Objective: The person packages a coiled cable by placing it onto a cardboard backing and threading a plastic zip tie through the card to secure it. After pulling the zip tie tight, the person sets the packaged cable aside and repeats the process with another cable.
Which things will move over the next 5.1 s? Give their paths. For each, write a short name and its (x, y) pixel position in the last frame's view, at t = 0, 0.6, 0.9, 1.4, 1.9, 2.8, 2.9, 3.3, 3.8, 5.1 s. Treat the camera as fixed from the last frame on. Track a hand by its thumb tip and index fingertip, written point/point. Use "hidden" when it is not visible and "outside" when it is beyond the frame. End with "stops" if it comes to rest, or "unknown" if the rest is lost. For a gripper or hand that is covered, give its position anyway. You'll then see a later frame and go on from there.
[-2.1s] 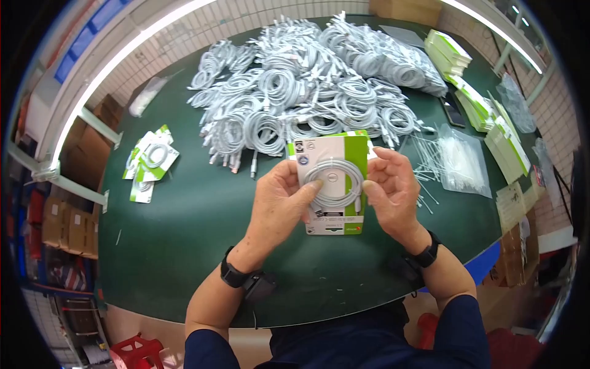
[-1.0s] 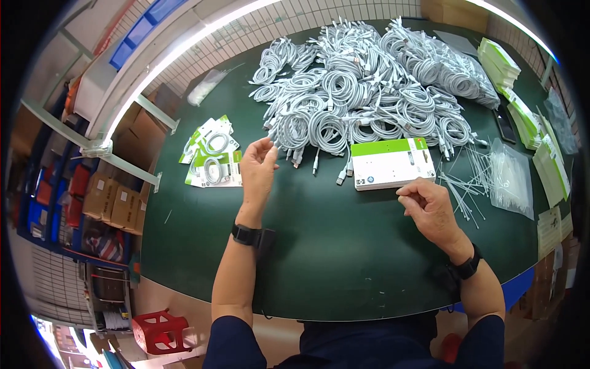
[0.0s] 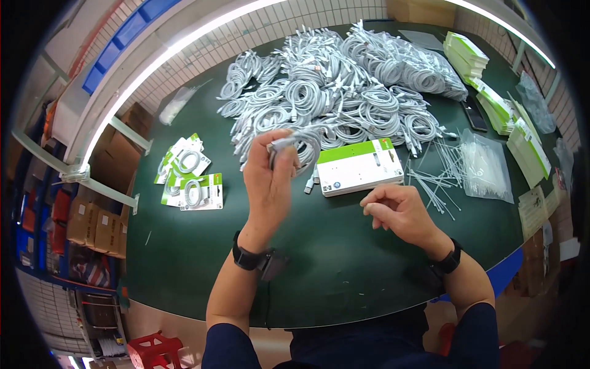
coiled white USB cable: (297, 149) (368, 208) (392, 165) (366, 167) (358, 178) (347, 220) (347, 221) (343, 220) (346, 228) (356, 189)
left hand: (284, 145)/(283, 135) (351, 219)/(358, 220) (357, 195)/(353, 172) (334, 173)/(356, 171) (326, 180)/(349, 177) (345, 194)/(353, 201) (345, 192)/(353, 200) (341, 192)/(350, 205) (349, 218)/(352, 217) (367, 225)/(381, 191)
right hand: (369, 205)/(366, 205) (387, 186)/(366, 195) (414, 164)/(392, 160) (397, 168)/(373, 162) (380, 181)/(361, 179) (360, 204)/(355, 219) (358, 207)/(354, 220) (359, 208)/(354, 221) (356, 231)/(358, 240) (370, 192)/(357, 196)

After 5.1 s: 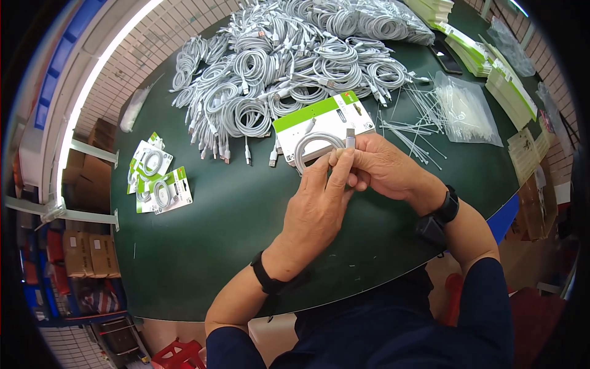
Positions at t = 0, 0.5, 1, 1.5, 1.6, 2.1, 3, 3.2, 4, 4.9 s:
coiled white USB cable: (320, 153) (321, 155) (306, 155) (317, 163) (324, 165) (328, 172) (337, 143) (354, 109) (378, 80) (328, 137)
green and white backing card: (323, 125) (323, 125) (323, 125) (323, 125) (323, 125) (323, 125) (323, 125) (323, 125) (326, 121) (310, 190)
left hand: (343, 190)/(350, 151) (339, 185)/(344, 171) (331, 190)/(334, 176) (327, 190)/(336, 177) (327, 190)/(337, 178) (330, 197)/(344, 188) (328, 185)/(336, 178) (327, 154)/(319, 124) (302, 127)/(298, 110) (324, 218)/(323, 203)
right hand: (337, 154)/(325, 160) (344, 150)/(329, 125) (335, 178)/(310, 152) (345, 170)/(319, 151) (342, 178)/(319, 155) (347, 190)/(340, 177) (353, 174)/(354, 165) (363, 136)/(365, 128) (384, 110)/(389, 99) (336, 167)/(339, 155)

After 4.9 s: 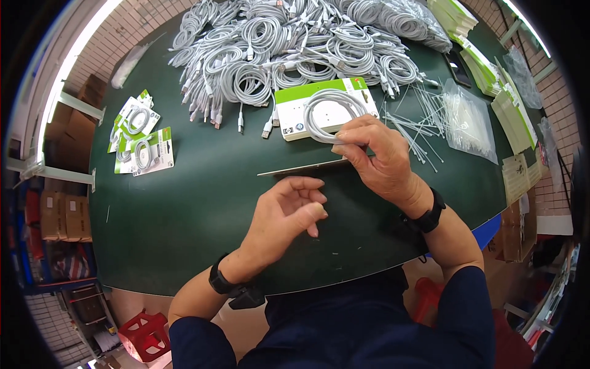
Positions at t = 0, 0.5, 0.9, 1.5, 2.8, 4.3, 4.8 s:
coiled white USB cable: (335, 116) (323, 139) (331, 126) (313, 149) (323, 161) (315, 149) (290, 120)
green and white backing card: (307, 168) (311, 171) (323, 142) (309, 161) (319, 172) (315, 153) (297, 124)
left hand: (317, 200)/(317, 185) (299, 187)/(314, 178) (323, 166)/(335, 152) (310, 156)/(312, 154) (316, 158)/(318, 157) (310, 152)/(303, 138) (283, 122)/(274, 110)
right hand: (337, 149)/(343, 137) (335, 177)/(340, 168) (342, 163)/(345, 153) (324, 181)/(322, 171) (329, 197)/(331, 183) (346, 186)/(341, 172) (399, 128)/(403, 118)

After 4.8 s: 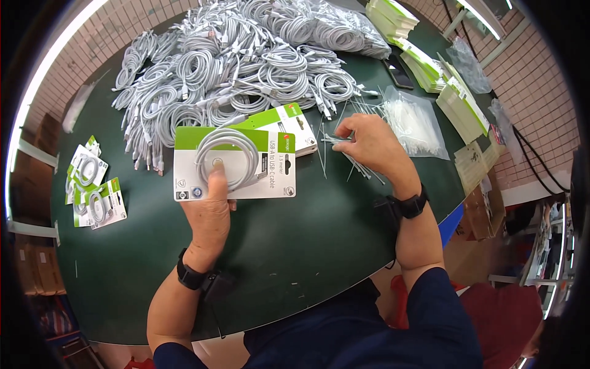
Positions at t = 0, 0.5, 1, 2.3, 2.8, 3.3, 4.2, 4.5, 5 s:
coiled white USB cable: (227, 160) (225, 161) (232, 165) (233, 165) (231, 168) (231, 171) (232, 172) (230, 171) (225, 167)
left hand: (220, 164)/(211, 151) (218, 165)/(209, 154) (225, 167)/(215, 156) (225, 167)/(218, 157) (223, 169)/(215, 157) (223, 173)/(213, 159) (225, 176)/(211, 158) (222, 174)/(206, 157) (216, 172)/(198, 154)
right hand: (340, 145)/(343, 134) (348, 150)/(349, 142) (342, 145)/(340, 133) (328, 150)/(330, 142) (336, 132)/(338, 128) (344, 109)/(345, 110) (329, 126)/(338, 121) (336, 165)/(344, 157) (344, 154)/(348, 152)

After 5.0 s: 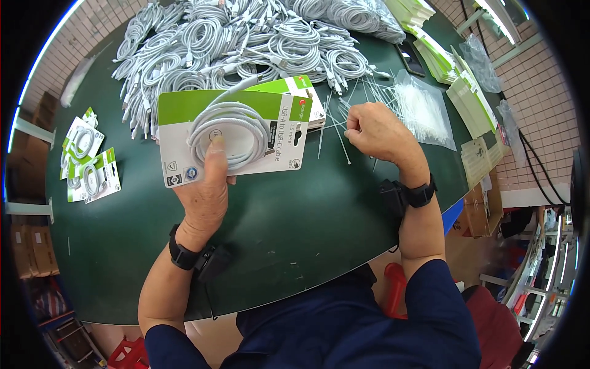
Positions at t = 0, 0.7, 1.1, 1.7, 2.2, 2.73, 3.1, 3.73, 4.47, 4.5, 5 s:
coiled white USB cable: (229, 136) (318, 234) (333, 240) (365, 236) (387, 246) (387, 245) (388, 244) (317, 214) (264, 113) (265, 114) (267, 119)
green and white backing card: (236, 135) (305, 217) (308, 224) (318, 238) (336, 259) (335, 257) (334, 259) (301, 194) (262, 112) (262, 113) (263, 117)
white plastic zip tie: hidden (354, 109) (343, 132) (318, 135) (347, 184) (346, 200) (331, 226) (315, 163) (274, 166) stops
left hand: (219, 139)/(200, 121) (289, 225)/(294, 205) (291, 231)/(305, 208) (295, 240)/(315, 218) (309, 261)/(327, 241) (308, 259)/(324, 241) (311, 256)/(329, 239) (306, 213)/(308, 193) (254, 117)/(253, 113) (254, 118)/(252, 114) (259, 125)/(255, 112)
right hand: (352, 132)/(357, 131) (355, 100)/(345, 97) (332, 119)/(324, 113) (321, 134)/(320, 133) (342, 189)/(343, 176) (333, 216)/(335, 201) (333, 231)/(331, 223) (350, 122)/(354, 97) (295, 153)/(286, 149) (294, 154)/(285, 150) (280, 163)/(277, 158)

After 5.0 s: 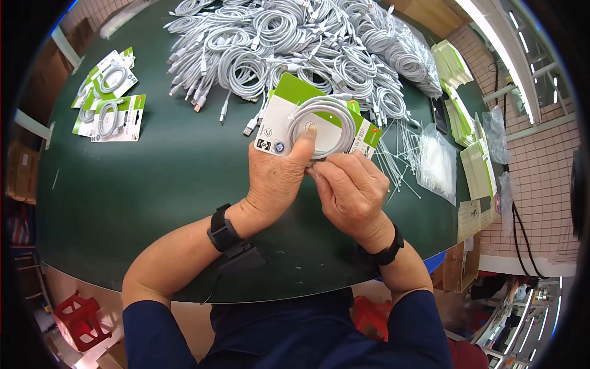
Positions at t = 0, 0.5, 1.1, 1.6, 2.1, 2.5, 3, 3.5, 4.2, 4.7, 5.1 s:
coiled white USB cable: (321, 127) (323, 131) (327, 128) (328, 113) (327, 123) (324, 123) (327, 124) (331, 132) (332, 135) (338, 135) (338, 133)
green and white backing card: (318, 125) (319, 128) (322, 125) (325, 111) (324, 119) (320, 119) (324, 121) (328, 128) (328, 131) (333, 129) (332, 124)
white plastic zip tie: (313, 169) (313, 175) (318, 172) (319, 176) (316, 188) (316, 192) (319, 194) (338, 157) (339, 141) (336, 159) (332, 177)
left hand: (313, 130)/(310, 117) (317, 135)/(314, 125) (319, 138)/(318, 133) (314, 122)/(311, 106) (313, 128)/(310, 106) (310, 129)/(305, 107) (314, 131)/(310, 100) (318, 136)/(317, 120) (324, 142)/(325, 135) (327, 145)/(328, 135) (326, 142)/(325, 126)
right hand: (317, 171)/(321, 166) (317, 171)/(320, 167) (321, 164)/(322, 162) (313, 162)/(324, 161) (306, 177)/(322, 177) (305, 183)/(324, 185) (307, 185)/(327, 188) (328, 163)/(344, 162) (340, 153)/(338, 142) (341, 168)/(340, 165) (341, 173)/(344, 172)

